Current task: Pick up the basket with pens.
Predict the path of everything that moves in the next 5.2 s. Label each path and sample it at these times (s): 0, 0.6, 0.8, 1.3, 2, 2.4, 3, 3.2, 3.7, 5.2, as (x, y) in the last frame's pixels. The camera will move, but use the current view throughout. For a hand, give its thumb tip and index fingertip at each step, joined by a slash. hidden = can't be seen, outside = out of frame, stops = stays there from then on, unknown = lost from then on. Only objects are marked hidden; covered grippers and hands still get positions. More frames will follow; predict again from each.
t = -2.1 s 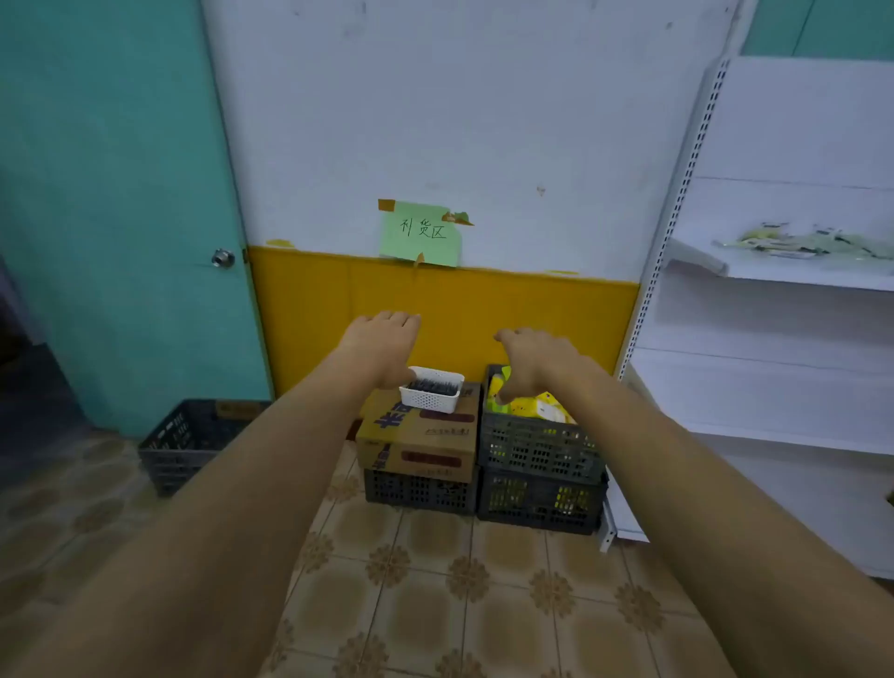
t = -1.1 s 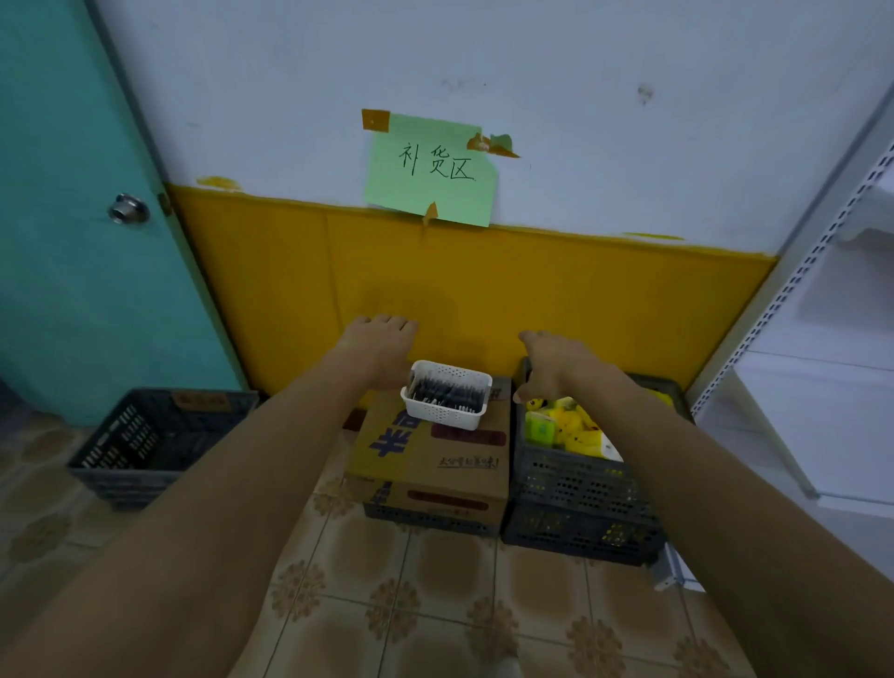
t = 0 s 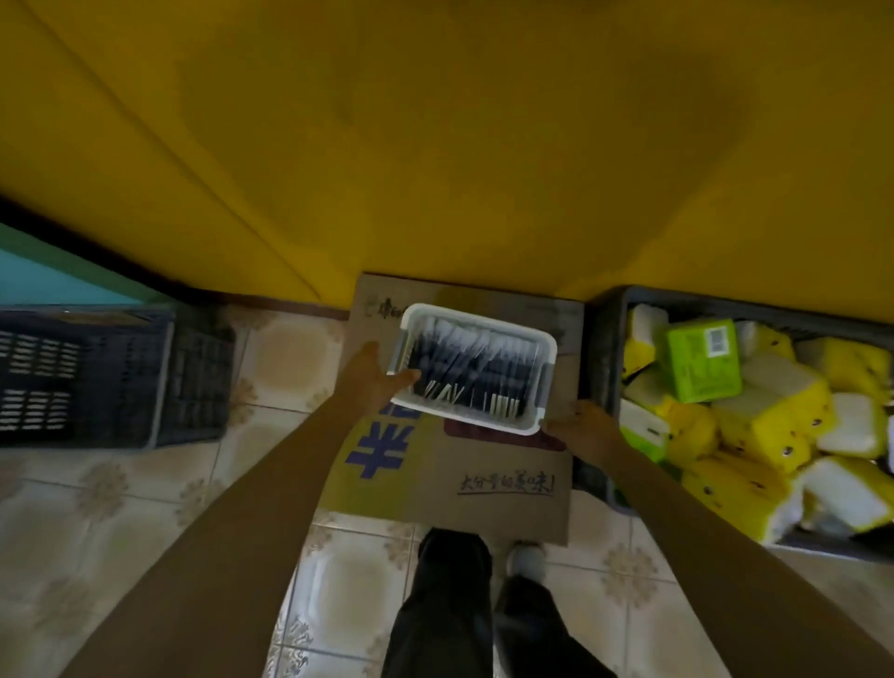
white plastic basket of pens: (472, 369) (472, 375) (469, 381) (478, 495) outside outside outside outside outside hidden
left hand: (420, 370)/(382, 344) (432, 344)/(415, 365) (431, 352)/(416, 368) (425, 489)/(403, 523) outside outside outside outside unknown
right hand: (544, 422)/(567, 425) (514, 366)/(523, 379) (515, 370)/(521, 384) (542, 481)/(562, 493) outside outside outside outside outside unknown

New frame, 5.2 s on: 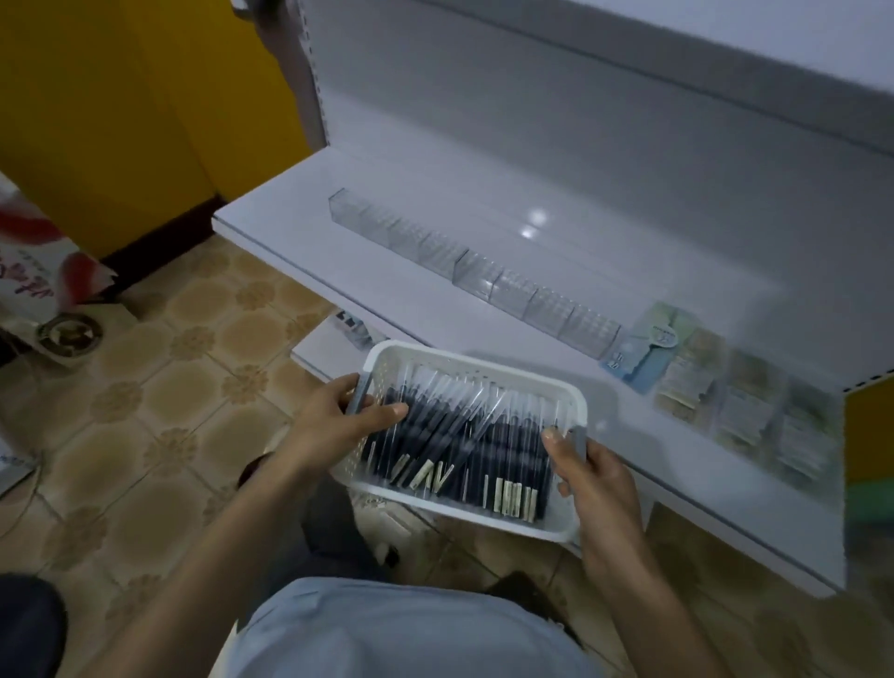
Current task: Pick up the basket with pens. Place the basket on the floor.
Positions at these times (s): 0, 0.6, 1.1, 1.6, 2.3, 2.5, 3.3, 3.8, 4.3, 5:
white plastic basket of pens: (464, 440) (359, 421) (353, 467) (348, 447) (359, 449) (351, 466) (365, 479) stops
left hand: (405, 403)/(387, 380) (330, 403)/(341, 378) (325, 442)/(331, 425) (331, 425)/(337, 412) (345, 429)/(344, 422) (340, 447)/(340, 445) (347, 466)/(348, 463) (354, 468)/(359, 452) (368, 482)/(359, 467) (364, 482)/(358, 476)
right hand: (549, 433)/(552, 422) (426, 441)/(433, 437) (414, 478)/(418, 474) (401, 467)/(405, 466) (398, 467)/(402, 468) (393, 481)/(396, 484) (393, 502)/(393, 505) (380, 501)/(383, 501) (367, 491)/(380, 487) (360, 490)/(367, 482)

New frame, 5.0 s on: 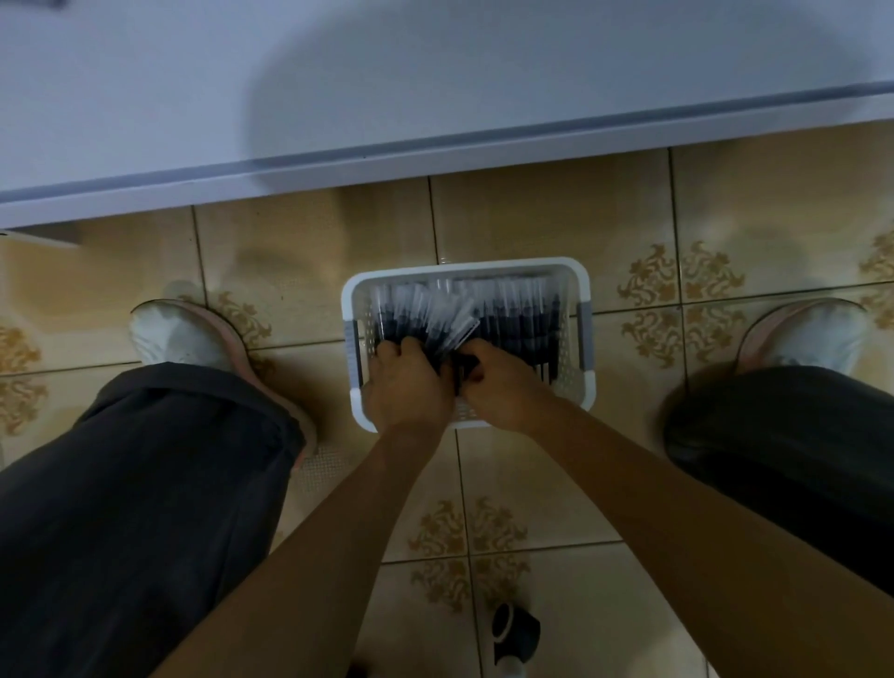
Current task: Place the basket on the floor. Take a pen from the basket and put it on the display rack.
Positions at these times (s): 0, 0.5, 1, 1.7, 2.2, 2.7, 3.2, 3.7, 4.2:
left hand: (445, 353)/(417, 351) (443, 341)/(437, 327) unknown
right hand: (460, 380)/(450, 349) (483, 350)/(473, 353) unknown

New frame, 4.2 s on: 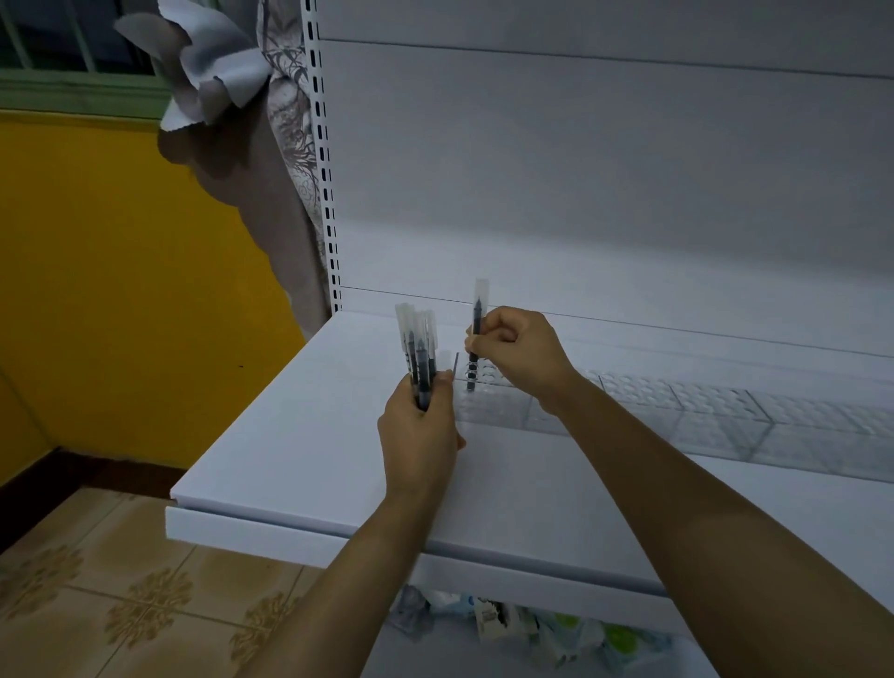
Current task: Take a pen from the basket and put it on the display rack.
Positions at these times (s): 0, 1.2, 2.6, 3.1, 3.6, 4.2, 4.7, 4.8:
bunch of black pens: (419, 363) (424, 359) (408, 369) (408, 370) (410, 368) (464, 378) (453, 369) (461, 372)
black pen with clear cap: hidden hidden hidden hidden hidden hidden (519, 329) (539, 313)
left hand: (438, 366)/(447, 385) (440, 362)/(457, 371) (430, 360)/(438, 363) (430, 362)/(440, 365) (431, 361)/(440, 366) (487, 381)/(503, 414) (476, 374)/(498, 379) (477, 373)/(499, 382)
right hand: (466, 342)/(473, 339) (483, 337)/(486, 332) (493, 330)/(502, 335) (482, 344)/(505, 354) (497, 337)/(522, 313) (480, 364)/(471, 386) (493, 359)/(486, 346) (525, 321)/(529, 298)

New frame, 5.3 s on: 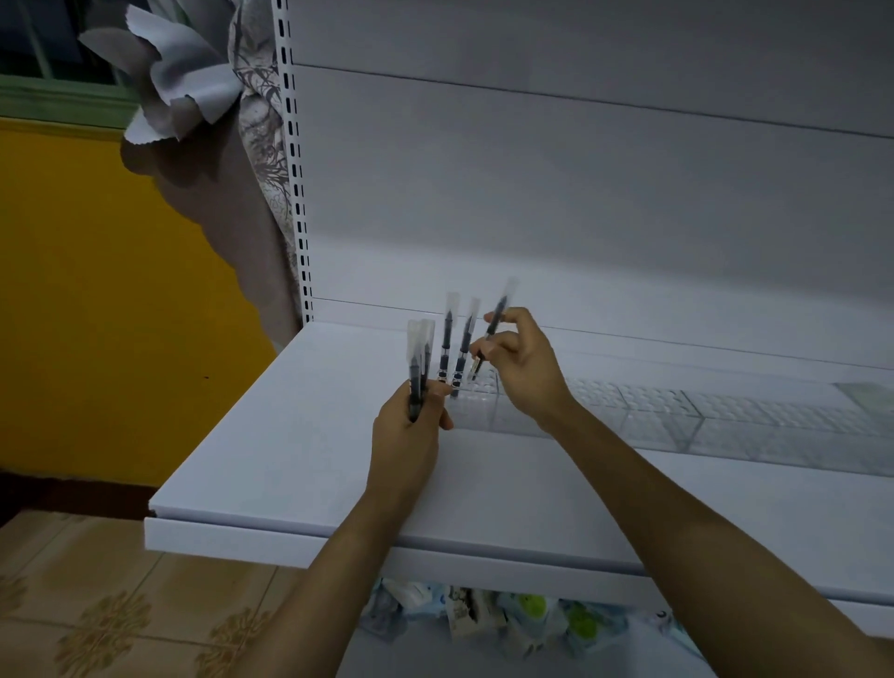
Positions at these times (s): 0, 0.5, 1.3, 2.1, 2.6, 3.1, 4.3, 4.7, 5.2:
bunch of black pens: (418, 375) (414, 376) (417, 375) (408, 371) (436, 386) (420, 379) (412, 378) (432, 388) (487, 357)
black pen with clear cap: (493, 327) (482, 349) stops
black pen with clear cap: hidden hidden hidden hidden (468, 360) (553, 302) (500, 354) (485, 343) (485, 343)
left hand: (432, 381)/(448, 390) (429, 382)/(447, 390) (428, 380)/(446, 391) (416, 369)/(439, 379) (446, 381)/(469, 411) (431, 377)/(453, 404) (424, 375)/(445, 403) (410, 370)/(461, 420) (482, 406)/(493, 393)
right hand: (486, 339)/(488, 323) (474, 362)/(477, 352) (442, 294)/(445, 295) (500, 187)/(510, 216) (467, 346)/(465, 357) (532, 299)/(542, 299) (475, 369)/(501, 369) (488, 380)/(492, 380) (473, 319)/(460, 324)

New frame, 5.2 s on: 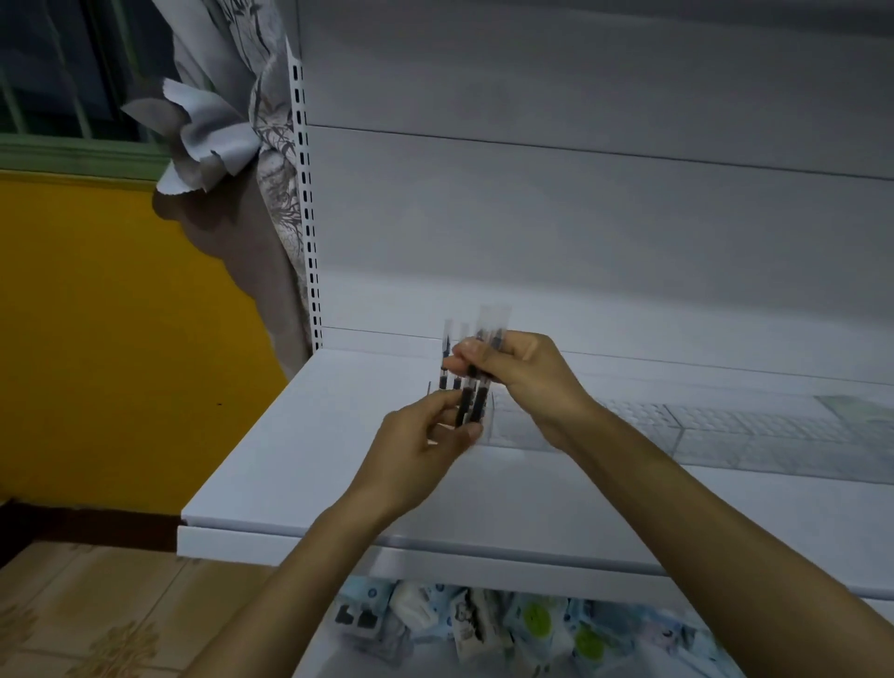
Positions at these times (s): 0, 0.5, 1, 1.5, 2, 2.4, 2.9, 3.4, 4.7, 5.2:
black pen with clear cap: hidden (449, 373) (458, 363) (451, 343) (445, 370) stops
black pen with clear cap: hidden (420, 377) (408, 389) (397, 390) (400, 391) (402, 392) (432, 393) (497, 348) (460, 377) (466, 394)
left hand: (476, 418)/(485, 407) (441, 419)/(445, 412) (432, 431)/(436, 422) (415, 416)/(425, 432) (419, 416)/(425, 411) (422, 419)/(426, 413) (439, 433)/(449, 427) (446, 438)/(408, 386) (464, 457)/(425, 407) (451, 498)/(450, 492)
right hand: (465, 341)/(455, 346) (447, 380)/(443, 371) (452, 370)/(449, 356) (448, 340)/(457, 337) (437, 376)/(453, 371) (434, 377)/(451, 372) (428, 420)/(431, 406) (490, 359)/(490, 347) (460, 382)/(467, 376) (524, 477)/(531, 479)

